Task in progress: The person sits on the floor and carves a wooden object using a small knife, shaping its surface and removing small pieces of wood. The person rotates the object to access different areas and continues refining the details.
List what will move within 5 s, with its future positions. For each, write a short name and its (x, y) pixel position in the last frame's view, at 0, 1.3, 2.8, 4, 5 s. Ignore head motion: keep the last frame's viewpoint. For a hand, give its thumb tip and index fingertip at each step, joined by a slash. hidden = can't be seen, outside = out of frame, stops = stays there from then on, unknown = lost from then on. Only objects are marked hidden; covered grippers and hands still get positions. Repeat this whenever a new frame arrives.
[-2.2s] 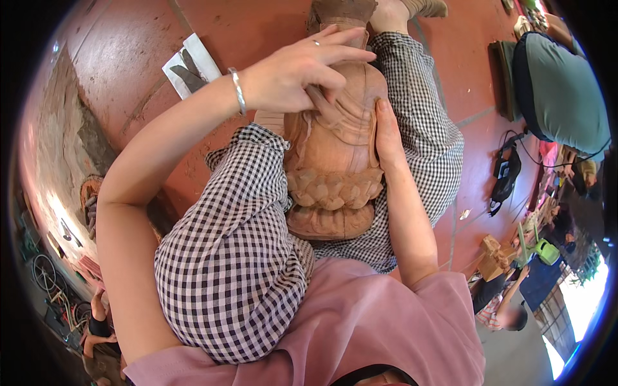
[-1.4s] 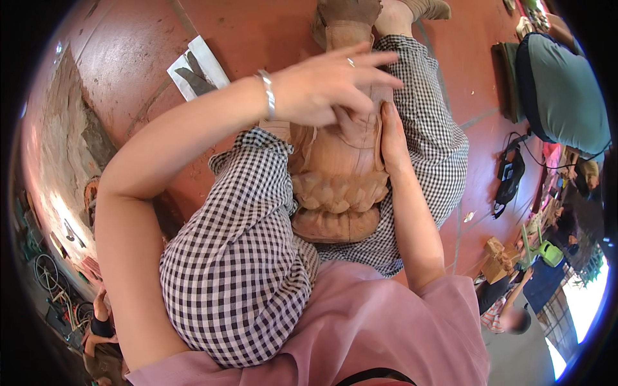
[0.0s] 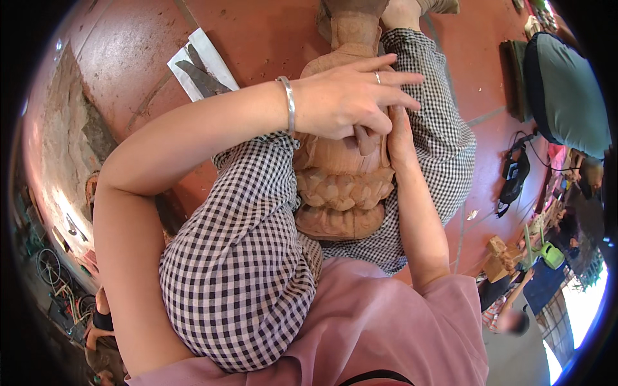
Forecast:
carved wooden statue: (343, 143) (340, 123) (344, 132) (343, 130) (339, 135)
small folded sandpaper strip: (364, 140) (384, 159) (358, 121) (327, 105) (330, 111)
left hand: (352, 124)/(353, 125) (372, 140)/(375, 135) (352, 115)/(347, 108) (327, 106)/(323, 96) (331, 110)/(331, 104)
right hand: (396, 95)/(375, 81) (392, 98)/(376, 84) (395, 96)/(375, 86) (378, 95)/(365, 87) (373, 93)/(361, 86)

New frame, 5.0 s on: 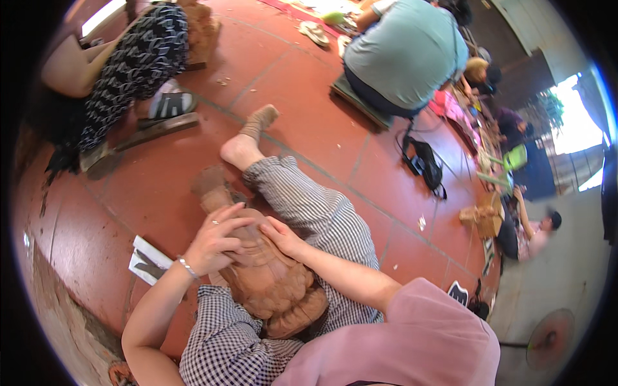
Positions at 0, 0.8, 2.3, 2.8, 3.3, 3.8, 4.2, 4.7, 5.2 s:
small folded sandpaper strip: (238, 258) (234, 256) (269, 246) (253, 246) (242, 239) (262, 247) (256, 246) (300, 225) (258, 248)
left hand: (239, 256)/(234, 253) (240, 253)/(233, 249) (235, 166)/(231, 163) (231, 163)/(227, 164) (232, 163)/(229, 164) (231, 163)/(228, 167) (230, 162)/(229, 164) (233, 163)/(230, 165) (230, 168)/(225, 169)
right hand: (260, 225)/(252, 225) (258, 223)/(251, 224) (266, 250)/(269, 245) (249, 245)/(255, 242) (241, 242)/(249, 238) (251, 248)/(268, 243) (243, 246)/(260, 244) (291, 232)/(297, 230) (258, 251)/(256, 240)

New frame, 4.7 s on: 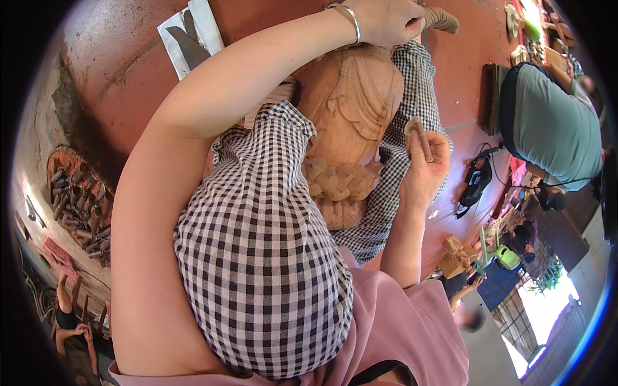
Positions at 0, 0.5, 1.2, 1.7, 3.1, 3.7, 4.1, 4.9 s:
carved wooden statue: (348, 124) (341, 121) (322, 128) hidden (331, 122) (339, 116) stops
small folded sandpaper strip: (421, 138) (367, 116) hidden hidden hidden (357, 111) (366, 109) (370, 112)
left hand: (424, 25)/(413, 22) (414, 24)/(406, 18) (400, 15)/(405, 14) unknown
right hand: (408, 134)/(413, 138) (361, 118)/(374, 108) (341, 93)/(360, 94) (339, 90)/(356, 94) (340, 94)/(360, 98) (350, 108)/(360, 109) (358, 110)/(366, 110) (365, 100)/(375, 101)

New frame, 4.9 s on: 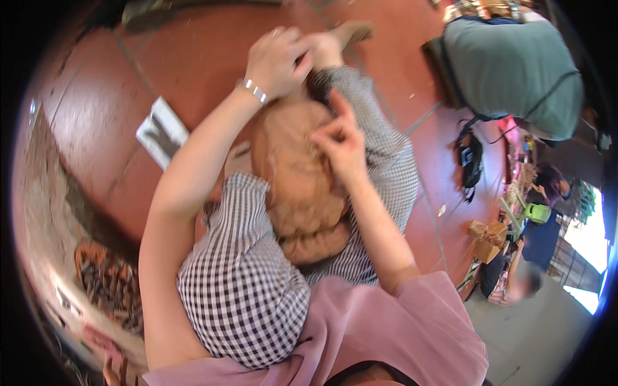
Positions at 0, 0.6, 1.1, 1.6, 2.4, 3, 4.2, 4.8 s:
small folded sandpaper strip: (317, 147) (321, 151) (307, 144) (281, 118) (350, 149) (313, 135) (314, 111) (318, 140)
left hand: (306, 53)/(306, 48) (312, 55)/(309, 51) (314, 55)/(309, 53) (313, 52)/(314, 41) (310, 52)/(316, 39) (309, 50)/(314, 41) stops
right hand: (308, 139)/(317, 136) (312, 144)/(323, 144) (300, 132)/(314, 130) (285, 117)/(301, 119) (342, 145)/(346, 144) (302, 139)/(310, 132) (308, 110)/(320, 112) (315, 127)/(328, 132)

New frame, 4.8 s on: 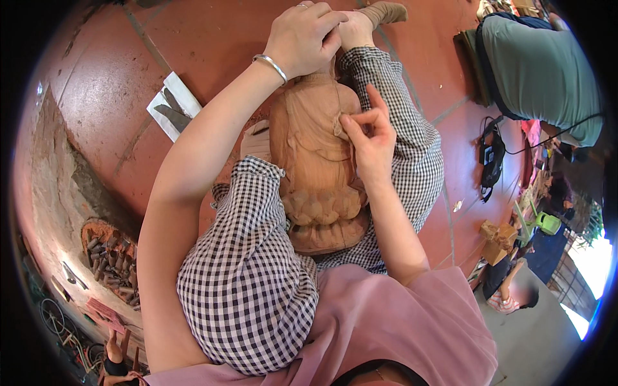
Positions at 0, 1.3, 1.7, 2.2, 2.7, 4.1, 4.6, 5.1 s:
small folded sandpaper strip: (343, 125) (338, 135) (382, 149) (375, 148) (343, 130) (325, 114) (337, 116) (348, 115)
left hand: (336, 30)/(343, 18) (338, 29)/(344, 18) (317, 82)/(311, 40) (320, 105)/(302, 59) (306, 94)/(297, 60) (306, 93)/(299, 62) (304, 91)/(298, 62) (299, 90)/(297, 63)
right hand: (341, 111)/(354, 117) (338, 129)/(351, 131) (386, 140)/(388, 132) (375, 128)/(365, 122) (338, 136)/(344, 124) (332, 120)/(335, 112) (340, 123)/(343, 115) (346, 124)/(346, 115)

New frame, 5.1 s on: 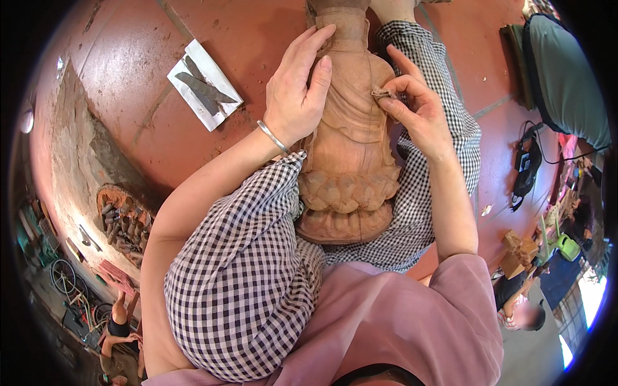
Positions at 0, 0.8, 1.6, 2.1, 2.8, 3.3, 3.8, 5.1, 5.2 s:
carved wooden statue: (348, 133) (347, 134) (343, 133) (349, 134) (346, 123) (337, 127) (337, 127) (346, 130) (346, 132)
small folded sandpaper strip: (382, 94) (382, 90) (356, 84) (407, 109) (382, 135) (371, 110) (371, 134) (397, 121) (399, 121)
left hand: (327, 59)/(327, 30) (317, 54)/(314, 28) (319, 55)/(315, 29) (318, 56)/(317, 30) (306, 60)/(309, 35) (305, 59)/(308, 34) (305, 58)/(308, 34) (309, 55)/(310, 27) (310, 57)/(311, 29)
right hand: (379, 104)/(380, 93) (379, 102)/(383, 95) (362, 92)/(370, 88) (403, 118)/(408, 112) (376, 132)/(389, 143) (367, 117)/(378, 122) (369, 131)/(379, 137) (403, 113)/(410, 96) (402, 113)/(407, 99)

